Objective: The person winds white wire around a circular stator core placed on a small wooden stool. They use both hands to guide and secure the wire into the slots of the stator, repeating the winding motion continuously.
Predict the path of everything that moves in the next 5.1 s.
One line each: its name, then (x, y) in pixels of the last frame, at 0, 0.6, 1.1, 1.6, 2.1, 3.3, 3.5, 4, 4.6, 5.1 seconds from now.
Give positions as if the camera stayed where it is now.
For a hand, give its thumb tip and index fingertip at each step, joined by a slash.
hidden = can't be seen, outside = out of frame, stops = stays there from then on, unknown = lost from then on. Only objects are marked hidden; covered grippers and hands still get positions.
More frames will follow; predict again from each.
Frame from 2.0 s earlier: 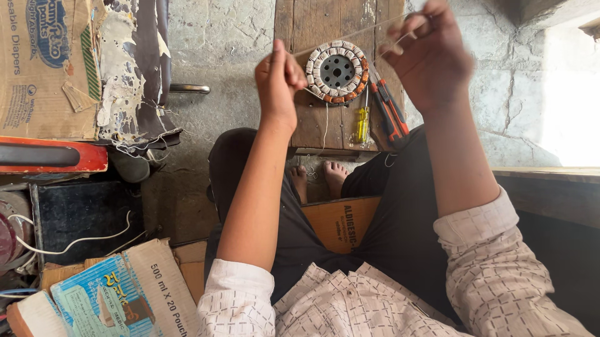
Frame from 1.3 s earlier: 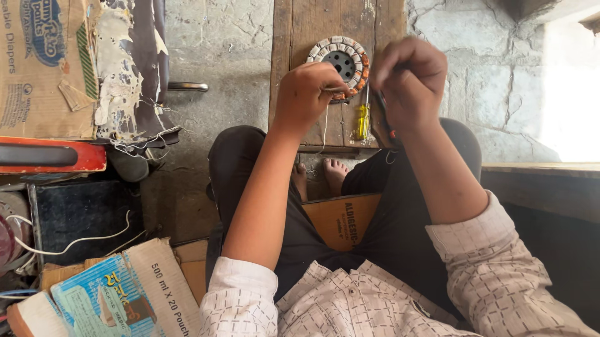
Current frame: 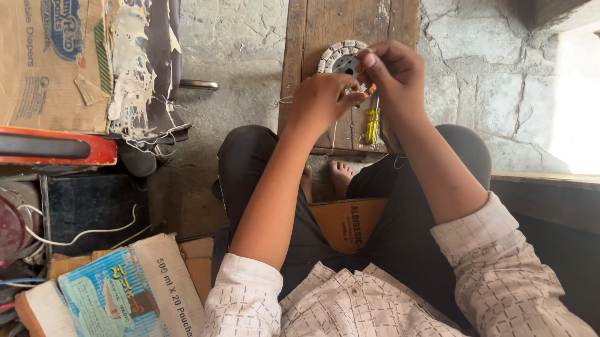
white binding wire: (361, 84) (313, 61) (309, 66) (336, 67) (304, 74) (314, 72) (307, 72) (315, 80) (338, 67) (336, 68)
left hand: (360, 93)/(356, 84) (305, 43)/(317, 48) (309, 59)/(298, 64) (342, 68)/(340, 69) (285, 60)/(275, 55) (303, 51)/(309, 53) (286, 49)/(286, 42) (309, 51)/(309, 63) (345, 74)/(337, 73) (336, 68)/(337, 67)
right hand: (365, 57)/(362, 59) (334, 96)/(336, 90) (344, 69)/(344, 63) (343, 70)/(348, 54) (334, 81)/(338, 77) (336, 87)/(340, 78) (332, 99)/(332, 85) (337, 81)/(340, 80) (344, 67)/(347, 70) (344, 65)/(348, 64)

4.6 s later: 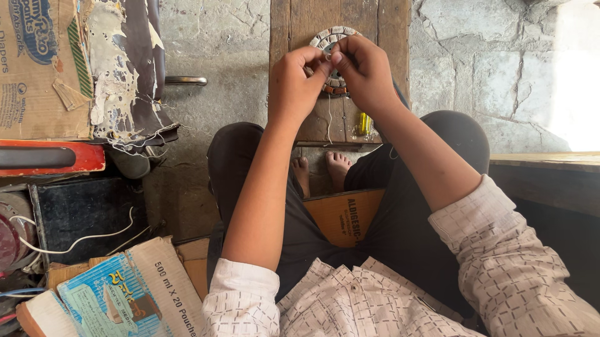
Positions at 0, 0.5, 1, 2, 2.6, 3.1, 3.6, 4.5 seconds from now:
white binding wire: (327, 56) (325, 57) (291, 60) (300, 67) (301, 58) (294, 59) (288, 65) (292, 62)
left hand: (335, 63)/(327, 62) (325, 57)/(326, 56) (259, 38)/(262, 41) (282, 39)/(268, 30) (312, 83)/(314, 84) (320, 83)/(316, 83) (320, 83)/(319, 85) (318, 89)/(321, 78)
right hand: (333, 55)/(337, 58) (334, 53)/(338, 52) (322, 76)/(326, 81) (333, 61)/(334, 55) (328, 67)/(328, 64) (327, 67)/(329, 62) (329, 67)/(329, 61) (328, 83)/(336, 81)

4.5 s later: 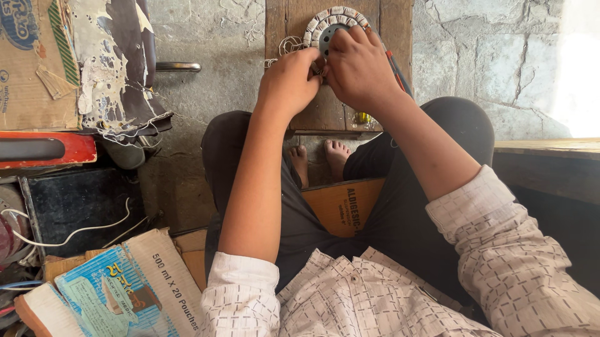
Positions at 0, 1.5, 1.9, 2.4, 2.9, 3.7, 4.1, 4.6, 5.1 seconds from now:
white binding wire: (289, 46) (305, 68) (337, 39) (324, 55) (305, 51) (344, 33) (308, 51) (307, 59) (289, 46)
left hand: (317, 75)/(319, 63) (285, 17)/(268, 11) (345, 45)/(337, 46) (325, 28)/(321, 35) (276, 14)/(284, 10) (344, 41)/(346, 40) (292, 12)/(303, 21) (278, 15)/(289, 19) (254, 13)/(226, 13)
right hand: (327, 69)/(335, 66) (353, 23)/(360, 21) (341, 30)/(353, 26) (323, 74)/(334, 63) (325, 53)/(330, 51) (351, 22)/(361, 14) (327, 51)/(335, 47) (315, 70)/(322, 49) (342, 31)/(346, 38)

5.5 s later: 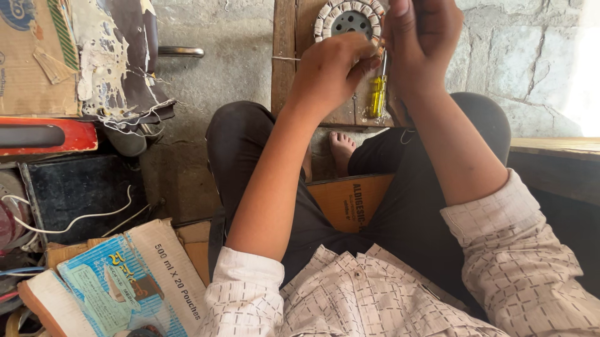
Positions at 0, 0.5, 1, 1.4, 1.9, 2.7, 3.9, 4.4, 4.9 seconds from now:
white binding wire: (292, 59) (317, 37) (300, 69) (330, 34) (333, 78) (342, 60) (303, 80) (330, 69) (324, 64)
left hand: (372, 54)/(374, 49) outside/(287, 14) (227, 5)/(209, 10) (323, 10)/(325, 22) unknown
right hand: (396, 3)/(393, 9) (319, 67)/(333, 45) (353, 25)/(350, 30) (354, 24)/(353, 32) (346, 35)/(349, 36) (357, 23)/(357, 26) (347, 46)/(347, 36) (348, 57)/(344, 47) (343, 57)/(345, 56)

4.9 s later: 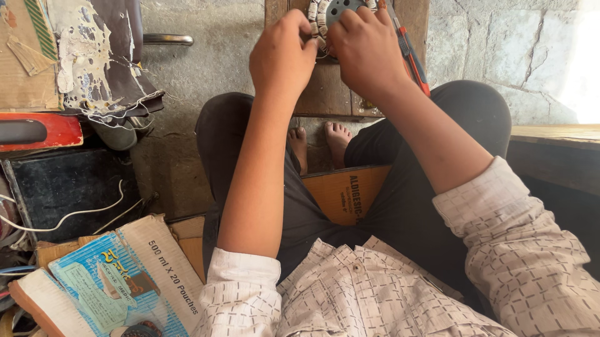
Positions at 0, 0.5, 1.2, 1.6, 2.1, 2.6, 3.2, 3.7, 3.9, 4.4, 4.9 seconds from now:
white binding wire: (319, 51) (327, 50) (329, 43) (328, 46) (333, 39) (331, 39) (331, 25) (330, 23) (319, 22) (326, 25) (333, 27)
left hand: (311, 41)/(305, 32) (330, 51)/(323, 39) (322, 51)/(323, 50) (324, 51)/(321, 51) (335, 47)/(332, 43) (328, 35)/(326, 39) (327, 26)/(326, 22) (330, 8)/outside (326, 22)/(330, 2) (331, 10)/(335, 4) (339, 20)/(336, 1)
right hand: (338, 44)/(340, 43) (345, 47)/(341, 40) (339, 49)/(338, 34) (337, 47)/(334, 46) (341, 34)/(341, 37) (340, 41)/(340, 38) (341, 28)/(341, 24) (335, 39)/(339, 34) (340, 20)/(342, 16) (332, 39)/(335, 15) (346, 23)/(338, 9)

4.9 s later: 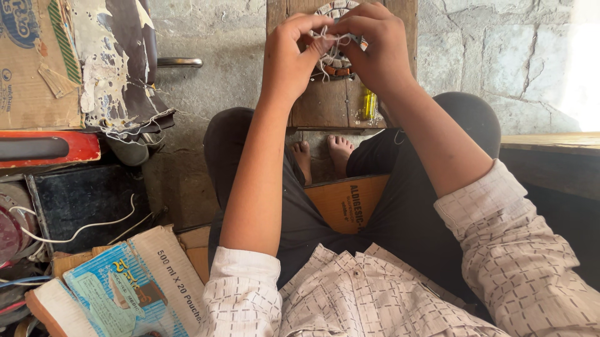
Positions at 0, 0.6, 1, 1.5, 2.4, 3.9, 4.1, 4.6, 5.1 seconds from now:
white binding wire: (330, 47) (327, 61) (334, 71) (332, 67) (333, 67) (317, 76) (311, 80) (322, 73) (321, 87)
left hand: (336, 40)/(332, 23) (326, 33)/(325, 29) (323, 52)/(330, 34) (326, 43)/(329, 34) (326, 56)/(327, 42) (296, 19)/(295, 20) (300, 16)/(301, 15) (324, 27)/(325, 23) (276, 14)/outside
right hand: (343, 42)/(334, 30) (333, 62)/(335, 54) (333, 49)/(332, 39) (336, 45)/(336, 22) (336, 45)/(342, 41) (353, 127)/(334, 113) (344, 105)/(335, 98) (328, 60)/(332, 52) (336, 39)/(343, 33)

